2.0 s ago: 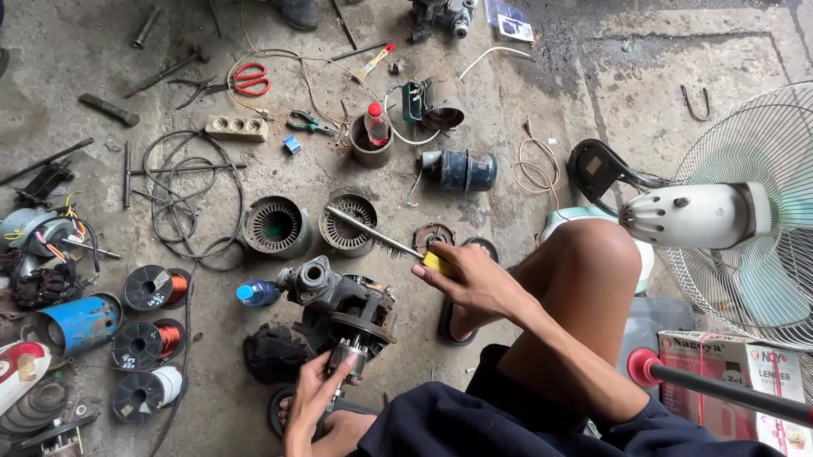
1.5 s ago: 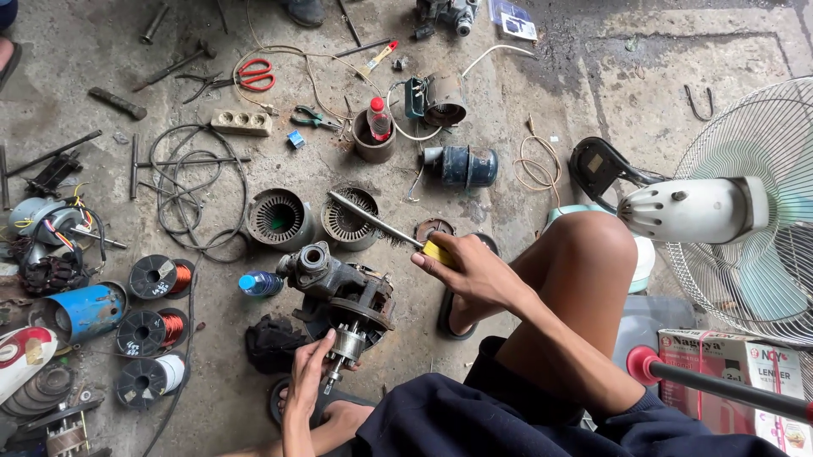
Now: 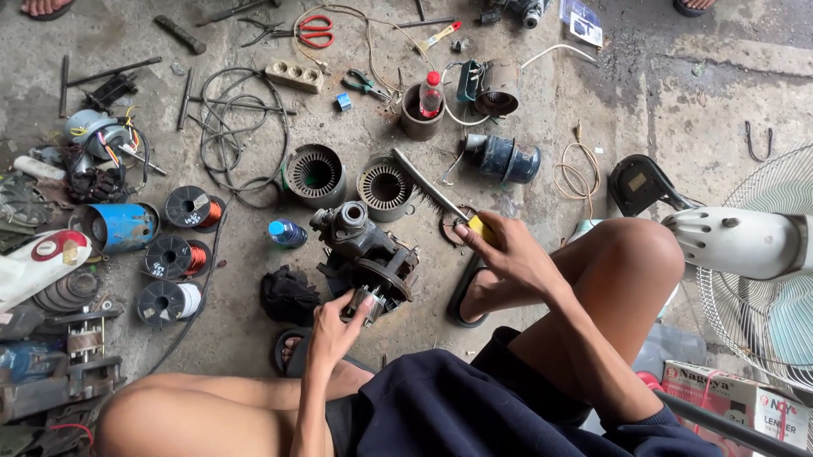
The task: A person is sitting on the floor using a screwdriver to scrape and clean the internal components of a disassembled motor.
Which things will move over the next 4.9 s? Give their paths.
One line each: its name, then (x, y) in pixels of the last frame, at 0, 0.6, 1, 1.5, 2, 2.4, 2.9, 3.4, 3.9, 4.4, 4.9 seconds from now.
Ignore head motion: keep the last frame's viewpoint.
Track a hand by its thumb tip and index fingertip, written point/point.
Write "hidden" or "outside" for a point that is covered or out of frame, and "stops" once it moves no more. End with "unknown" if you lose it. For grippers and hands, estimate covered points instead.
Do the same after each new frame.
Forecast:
wire brush with yellow handle: (450, 204) (458, 194) (465, 195) (469, 192) (426, 282) (396, 289) (393, 281) (364, 265) (358, 265) (363, 258) (380, 263)
grey pump motor assembly with rotor: (372, 256) (376, 247) (380, 243) (374, 239) (374, 233) (377, 231) (377, 233) (374, 231) stops
left hand: (372, 298)/(361, 295) (388, 301)/(359, 280) (376, 282)/(381, 299) (383, 285)/(381, 296) (391, 290)/(362, 279) (393, 296)/(371, 284) stops
right hand: (459, 229)/(479, 246) (468, 221)/(489, 237) (472, 220)/(493, 236) (471, 214)/(492, 225) (437, 309)/(462, 316) (418, 320)/(432, 311) (409, 312)/(427, 300) (383, 295)/(409, 285) (374, 291)/(400, 282) (385, 285)/(403, 273) (405, 284)/(431, 283)

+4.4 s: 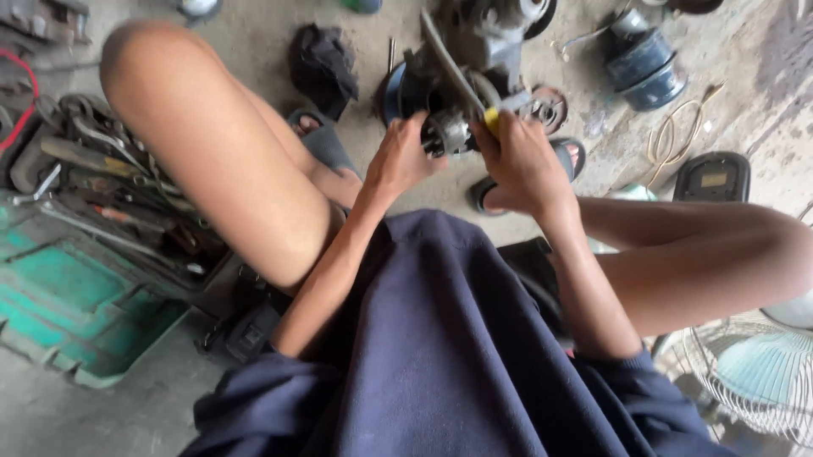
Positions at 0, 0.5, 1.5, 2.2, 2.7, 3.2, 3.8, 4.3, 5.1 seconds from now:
wire brush with yellow handle: (467, 91) (486, 110) (480, 120) (459, 103) (471, 166) (506, 177) (488, 134) (495, 180) (491, 138)
grey pump motor assembly with rotor: (485, 66) (485, 68) (484, 67) (478, 68) (478, 71) (485, 77) (489, 83) (479, 81) (480, 80)
left hand: (444, 153)/(431, 134) (447, 155)/(429, 132) (452, 154)/(430, 122) (451, 158)/(430, 128) (456, 166)/(430, 119) (454, 161)/(433, 134) (446, 165)/(434, 129) stops
right hand: (471, 138)/(494, 139) (497, 152)/(517, 170) (490, 167)/(517, 182) (465, 145)/(491, 166) (469, 205)/(486, 219) (513, 215)/(527, 240) (498, 170)/(519, 181) (511, 215)/(518, 207) (489, 184)/(516, 196)

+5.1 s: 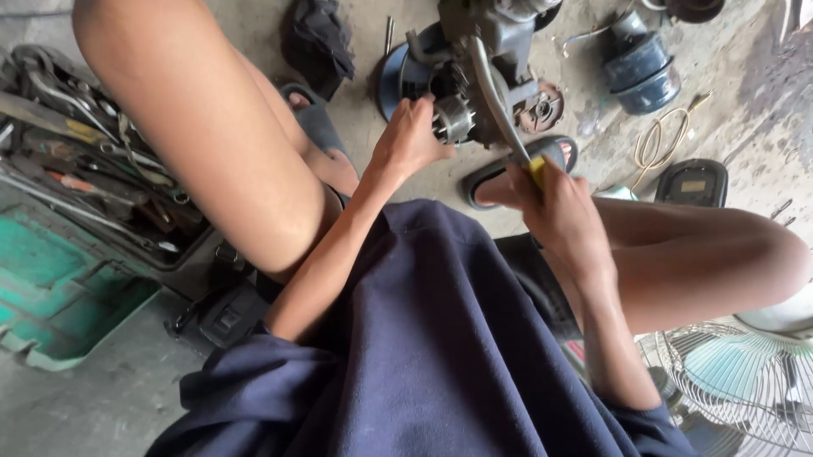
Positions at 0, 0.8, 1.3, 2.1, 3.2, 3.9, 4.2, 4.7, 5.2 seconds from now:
wire brush with yellow handle: (508, 127) (488, 91) (508, 106) (534, 125) (497, 135) (508, 169) (535, 171) (506, 180) (497, 175)
grey pump motor assembly with rotor: (493, 61) (499, 57) (506, 56) (495, 59) (486, 50) (486, 57) (490, 47) (469, 60) (475, 72)
left hand: (451, 146)/(432, 108) (456, 150)/(436, 111) (460, 153)/(435, 112) (449, 147)/(436, 114) (451, 135)/(431, 104) (466, 155)/(426, 118) (469, 135)/(427, 118) (441, 119)/(403, 96) (428, 106)/(407, 138)
right hand: (502, 177)/(528, 191) (487, 130)/(513, 158) (497, 149)/(515, 166) (521, 168)/(529, 180) (491, 182)/(513, 179) (508, 209)/(519, 228) (530, 211)/(540, 239) (505, 217)/(514, 240) (499, 212)/(504, 235)

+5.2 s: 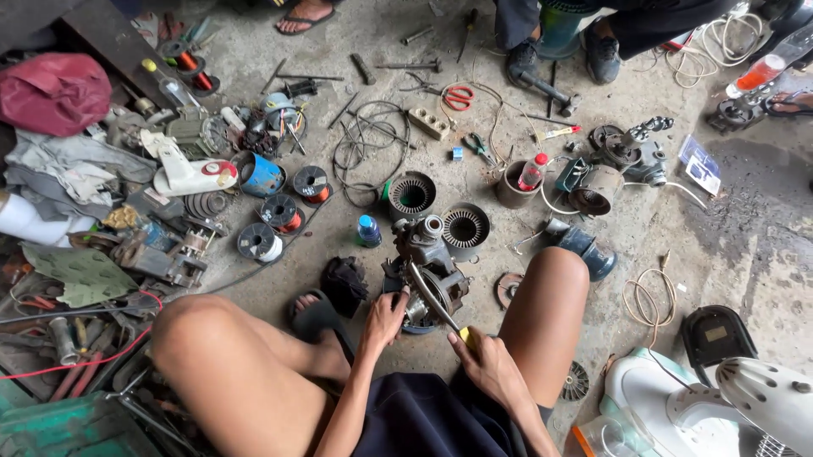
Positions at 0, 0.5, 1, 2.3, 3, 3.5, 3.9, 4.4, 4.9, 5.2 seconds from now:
wire brush with yellow handle: (443, 314) (443, 307) (450, 305) (453, 296) (446, 291) (441, 294) (430, 295) (417, 287) (438, 289) (457, 327)
left hand: (408, 291)/(402, 315) (406, 295)/(399, 322) (419, 292)/(418, 323) (432, 325)/(416, 316) (435, 314)/(420, 303) (426, 327)/(418, 315) (416, 324)/(406, 318) (415, 321)/(403, 318) (423, 332)/(417, 317) (423, 323)/(405, 304)
right hand: (451, 337)/(468, 356) (451, 329)/(476, 352) (453, 329)/(469, 352) (465, 325)/(483, 335) (450, 316)/(472, 326) (447, 334)/(459, 335) (438, 329)/(453, 323) (430, 319)/(442, 307) (448, 333)/(453, 322) (472, 358)/(494, 360)

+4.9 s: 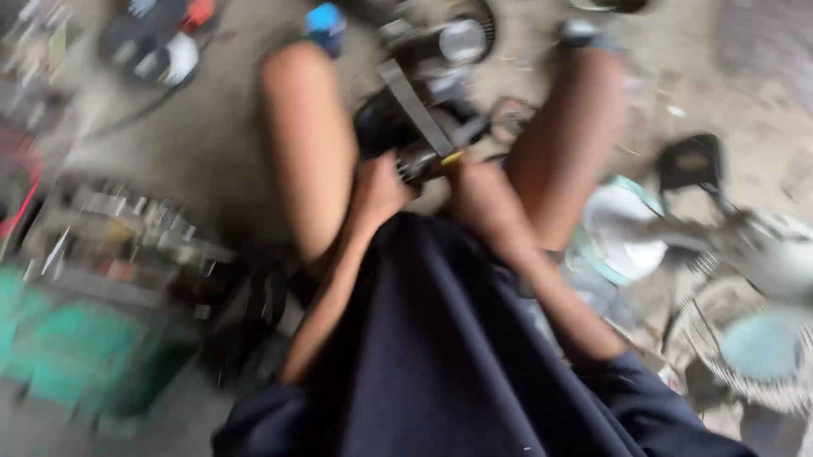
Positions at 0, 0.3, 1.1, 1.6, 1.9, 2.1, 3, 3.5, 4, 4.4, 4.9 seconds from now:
wire brush with yellow handle: (432, 129) (470, 189) (446, 147) (412, 129) (450, 165) (459, 183) (429, 174) (410, 145) (429, 169) (436, 151) (430, 139)
grey pump motor assembly with rotor: (436, 102) (426, 101) (431, 89) (428, 82) (424, 88) (429, 84) (421, 90) (414, 89) stops
left hand: (415, 187)/(404, 167) (417, 179)/(389, 151) (421, 172)/(398, 151) (411, 171)/(392, 146) (413, 169)/(385, 135) (416, 167)/(392, 141) (402, 172)/(388, 162) (402, 177)/(383, 156) (409, 169)/(386, 165) (399, 174)/(379, 166) (398, 173)/(378, 165)
right hand: (445, 186)/(450, 173) (490, 230)/(513, 230) (454, 182)/(479, 193) (418, 166)/(440, 169) (453, 208)/(477, 198) (467, 218)/(490, 228) (431, 214)/(453, 206) (416, 186)/(433, 178) (447, 210)/(461, 197) (450, 199)/(469, 192) (446, 185)/(462, 176)

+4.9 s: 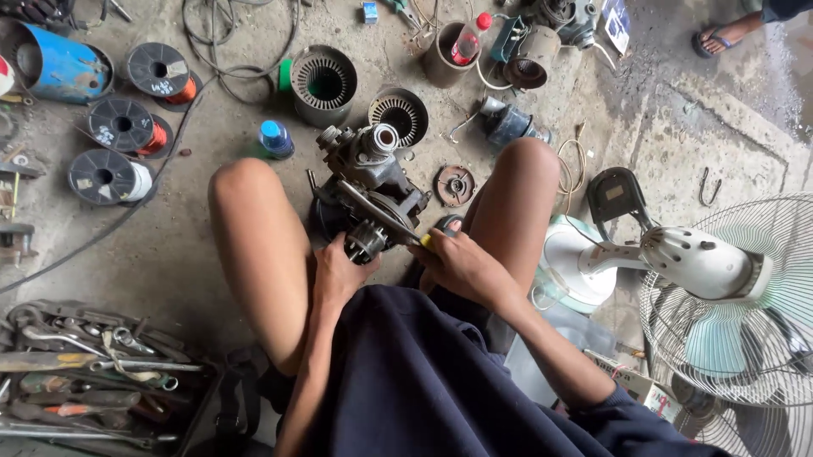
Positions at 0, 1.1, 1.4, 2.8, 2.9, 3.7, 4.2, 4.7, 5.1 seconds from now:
wire brush with yellow handle: (398, 222) (409, 231) (407, 239) (386, 217) (414, 246) (359, 204) (385, 229) (381, 222) (392, 231)
grey pump motor assembly with rotor: (377, 185) (375, 183) (377, 183) (376, 175) (376, 179) (373, 170) (369, 171) stops
left hand: (374, 254)/(355, 250) (363, 228)/(359, 241) (356, 218)/(363, 237) (377, 252)/(358, 241) (378, 253)/(357, 242) (381, 247)/(356, 235) stops
right hand: (419, 259)/(432, 248) (425, 262)/(447, 275) (422, 268)/(444, 280) (404, 245)/(430, 245) (436, 276)/(458, 274) (374, 227)/(402, 226) (404, 263)/(432, 258) (396, 252)/(417, 238) (404, 263)/(431, 263)

